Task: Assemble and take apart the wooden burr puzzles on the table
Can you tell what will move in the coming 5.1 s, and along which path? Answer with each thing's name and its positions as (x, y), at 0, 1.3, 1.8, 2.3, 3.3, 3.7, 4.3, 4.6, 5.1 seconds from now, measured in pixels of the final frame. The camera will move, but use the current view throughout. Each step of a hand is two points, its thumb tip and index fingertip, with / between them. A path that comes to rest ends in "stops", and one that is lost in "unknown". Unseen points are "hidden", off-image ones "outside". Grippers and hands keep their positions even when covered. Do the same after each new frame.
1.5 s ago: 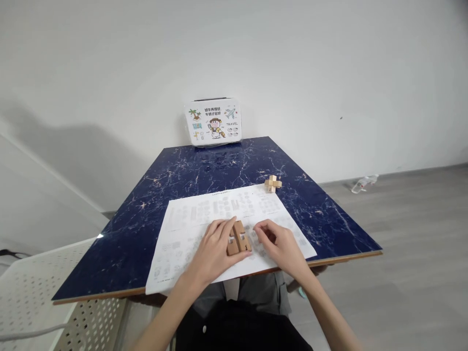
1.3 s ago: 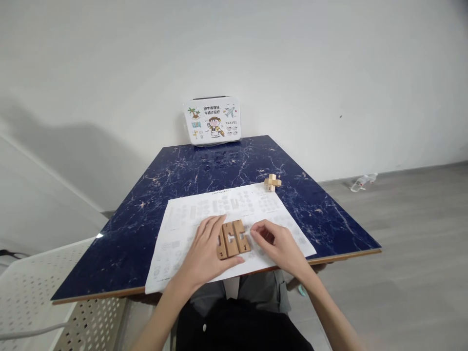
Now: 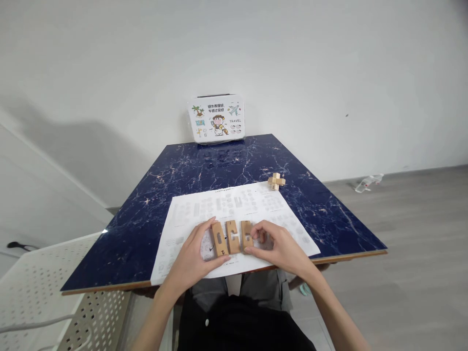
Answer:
flat wooden puzzle piece with closed slot: (219, 239) (219, 240) (209, 234) (202, 232) (203, 238) (204, 242) (206, 246) (208, 248) (210, 250)
flat C-notched wooden puzzle piece: (246, 236) (253, 226) (233, 234) (218, 245) (220, 243) (222, 248) (217, 249) stops
left hand: (227, 254)/(216, 219) (227, 254)/(217, 220) (213, 246)/(202, 214) (197, 244)/(205, 219) (198, 258)/(203, 219) (197, 267)/(205, 221) (201, 278)/(206, 223) (202, 281)/(205, 223) (206, 284)/(206, 224)
right hand: (247, 250)/(253, 239) (252, 238)/(252, 231) (239, 234)/(235, 235) (222, 238)/(221, 246) (232, 233)/(224, 237) (227, 241)/(218, 247) (224, 241)/(217, 248) (223, 242)/(216, 250) (221, 240)/(212, 246)

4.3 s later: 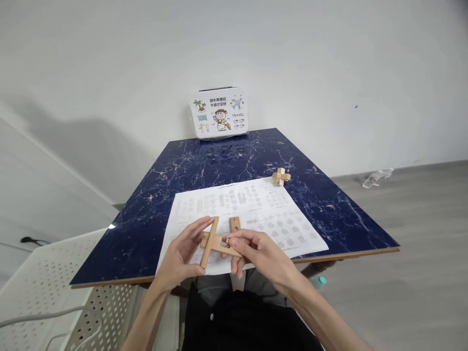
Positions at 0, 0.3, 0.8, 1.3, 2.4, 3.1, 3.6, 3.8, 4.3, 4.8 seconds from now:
flat wooden puzzle piece with closed slot: (209, 243) (211, 244) (214, 246) (215, 240) (203, 235) (210, 251) (209, 252) (208, 253) (207, 254) (200, 244)
flat C-notched wooden puzzle piece: (221, 246) (219, 246) (218, 247) (217, 241) (212, 238) (219, 255) (223, 265) (223, 267) (216, 266) (218, 254)
flat C-notched wooden puzzle piece: (235, 224) (235, 224) (235, 224) (235, 224) (236, 224) (216, 242) (213, 256) (213, 258) (205, 261) (209, 249)
left hand: (205, 275)/(209, 219) (206, 278)/(208, 219) (210, 281)/(209, 220) (203, 236)/(211, 225) (198, 226)/(200, 234) (209, 236)/(210, 243) (209, 240)/(212, 248) (209, 241)/(211, 248) (205, 239)/(207, 246) (206, 229)/(211, 236)
right hand: (227, 238)/(220, 245) (227, 238)/(219, 246) (224, 237)/(216, 242) (227, 235)/(220, 237) (243, 228)/(243, 233) (227, 226)/(222, 234) (224, 234)/(220, 239) (221, 237)/(218, 240) (216, 241)/(214, 246) (218, 229)/(217, 232)

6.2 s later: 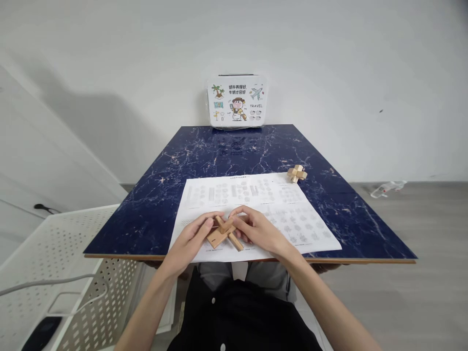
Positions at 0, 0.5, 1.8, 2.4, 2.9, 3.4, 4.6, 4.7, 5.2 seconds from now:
flat wooden puzzle piece with closed slot: (222, 232) (228, 243) (310, 191) stops
flat C-notched wooden puzzle piece: (230, 234) (234, 245) (310, 191) stops
flat C-notched wooden puzzle piece: (223, 232) (226, 246) (310, 191) stops
left hand: (215, 221)/(224, 214) (220, 224)/(222, 227) (193, 217)/(194, 214) stops
right hand: (229, 216)/(229, 222) (235, 225)/(237, 235) (277, 216)/(274, 222) stops

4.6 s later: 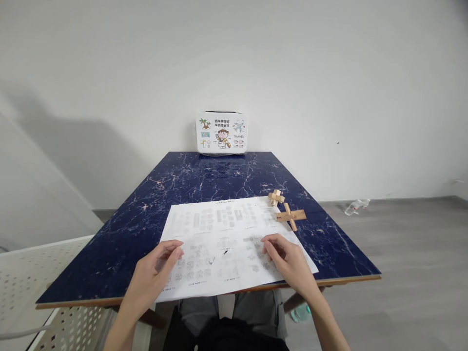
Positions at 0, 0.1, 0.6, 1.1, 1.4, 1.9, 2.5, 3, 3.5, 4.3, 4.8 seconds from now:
small pale wooden burr puzzle: (276, 198) (276, 198) (276, 198) (276, 198) (276, 198) (276, 198) (276, 198) (266, 196) (239, 241) (241, 244) (237, 247)
left hand: (181, 250)/(182, 248) (182, 250)/(182, 248) (182, 250)/(182, 247) (182, 250)/(182, 247) (182, 250)/(182, 248) (182, 251)/(182, 249) (181, 251)/(183, 249) (182, 251)/(183, 249) (184, 251)/(184, 248) (228, 240)/(231, 244) (233, 260)/(229, 235)
right hand: (266, 242)/(264, 248) (266, 242)/(263, 248) (266, 242)/(264, 247) (266, 242)/(263, 247) (264, 242)/(262, 247) (253, 215)/(251, 208) (255, 208)/(258, 197) (256, 208)/(256, 199) (249, 245)/(252, 246) (248, 255)/(247, 243) (245, 249)/(241, 242)

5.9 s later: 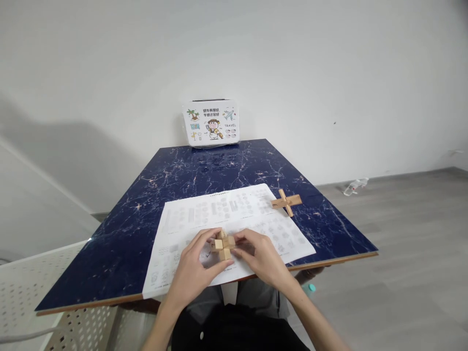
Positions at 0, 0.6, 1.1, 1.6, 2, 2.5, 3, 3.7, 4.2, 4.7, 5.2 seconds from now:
small pale wooden burr puzzle: (223, 245) (223, 251) (224, 249) (226, 242) (219, 246) (221, 257) (222, 258) (225, 249) (245, 232) (252, 236) (244, 232)
left hand: (229, 256)/(222, 231) (232, 264)/(224, 232) (231, 262)/(222, 231) (228, 256)/(220, 225) (223, 259)/(218, 230) (228, 276)/(226, 242) (229, 273)/(223, 243) (226, 265)/(217, 236) (215, 239)/(201, 223) (210, 240)/(207, 221) (214, 241)/(207, 222)
right hand: (233, 248)/(229, 242) (233, 248)/(230, 247) (232, 246)/(232, 248) (235, 245)/(235, 244) (230, 252)/(225, 237) (230, 260)/(228, 256) (231, 251)/(239, 257) (245, 233)/(256, 249) (253, 222)/(261, 240) (265, 217)/(267, 229) (247, 249)/(245, 224)

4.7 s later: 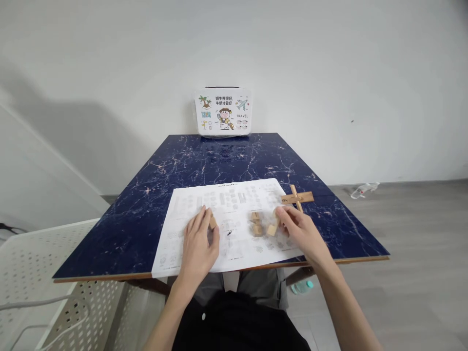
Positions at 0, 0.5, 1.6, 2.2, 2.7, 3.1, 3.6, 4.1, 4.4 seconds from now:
flat wooden puzzle piece with closed slot: (297, 198) (297, 198) (297, 198) (297, 198) (294, 197) (296, 199) (269, 209) (216, 245) (215, 242)
flat C-notched wooden puzzle piece: (297, 198) (297, 198) (297, 198) (297, 198) (294, 197) (296, 199) (269, 209) (216, 245) (215, 242)
flat C-notched wooden puzzle piece: (297, 198) (297, 198) (297, 198) (297, 198) (294, 197) (296, 199) (269, 209) (216, 245) (215, 242)
small pale wooden burr puzzle: (261, 226) (253, 222) (199, 208) (173, 211) stops
left hand: (217, 227)/(215, 209) (221, 228)/(215, 209) (210, 221)/(211, 205) (210, 231)/(204, 208) (209, 236)/(211, 224) (210, 236)/(213, 227) (209, 236)/(213, 228) (220, 275)/(213, 219) (219, 270)/(213, 224)
right hand: (276, 209)/(275, 221) (254, 239)/(253, 215) (245, 232)/(237, 231) (245, 231)/(238, 232) (279, 209)/(295, 191) (280, 208)/(288, 200) (272, 215)/(282, 225) (222, 246)/(235, 250) (221, 244)/(221, 235)

